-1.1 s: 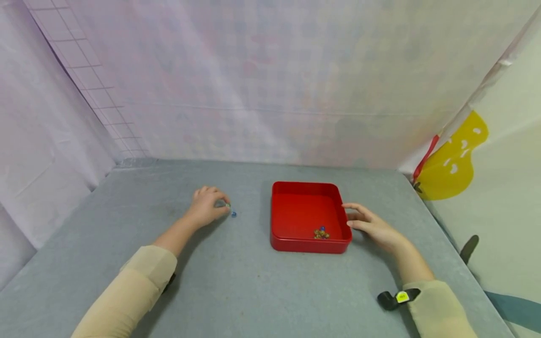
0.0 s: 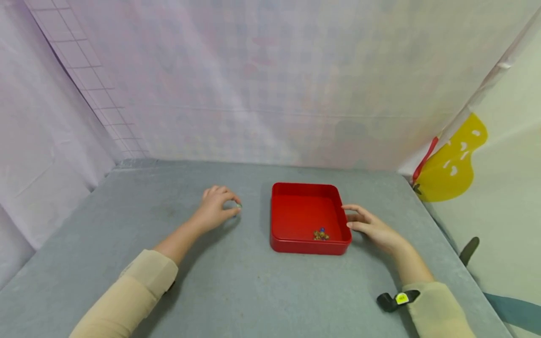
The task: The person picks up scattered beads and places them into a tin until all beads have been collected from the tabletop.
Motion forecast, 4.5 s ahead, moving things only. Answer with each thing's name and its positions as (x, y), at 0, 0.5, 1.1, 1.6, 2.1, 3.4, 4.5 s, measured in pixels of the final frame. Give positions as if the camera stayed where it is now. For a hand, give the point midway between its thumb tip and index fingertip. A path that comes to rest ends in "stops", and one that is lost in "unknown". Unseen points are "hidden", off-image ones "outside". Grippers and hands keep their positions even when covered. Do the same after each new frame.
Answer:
green glass bead: (239, 207) (246, 205) (258, 202) (269, 203) (280, 204) (291, 212) (301, 228)
left hand: (249, 206) (256, 205) (267, 203) (278, 205) (288, 206) (299, 215) (298, 215)

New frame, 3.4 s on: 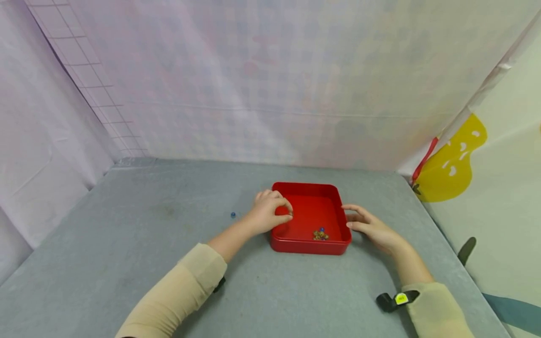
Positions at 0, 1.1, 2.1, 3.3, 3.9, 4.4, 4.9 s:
green glass bead: (291, 213) (310, 234) stops
left hand: (299, 214) (298, 214) (293, 211) (270, 212) (259, 211) (252, 208) (244, 208)

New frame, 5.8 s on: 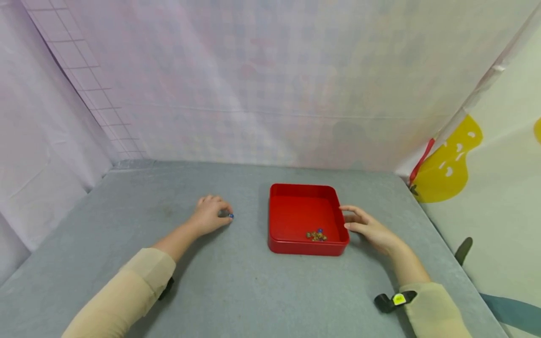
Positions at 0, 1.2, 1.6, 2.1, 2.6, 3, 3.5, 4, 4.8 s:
blue glass bead: (232, 216) (237, 211) (247, 210) (257, 207) (271, 206) (279, 206) (287, 205) (289, 209) hidden
left hand: (241, 216) (247, 213) (256, 212) (266, 209) (279, 208) (288, 207) (294, 207) (297, 211) unknown

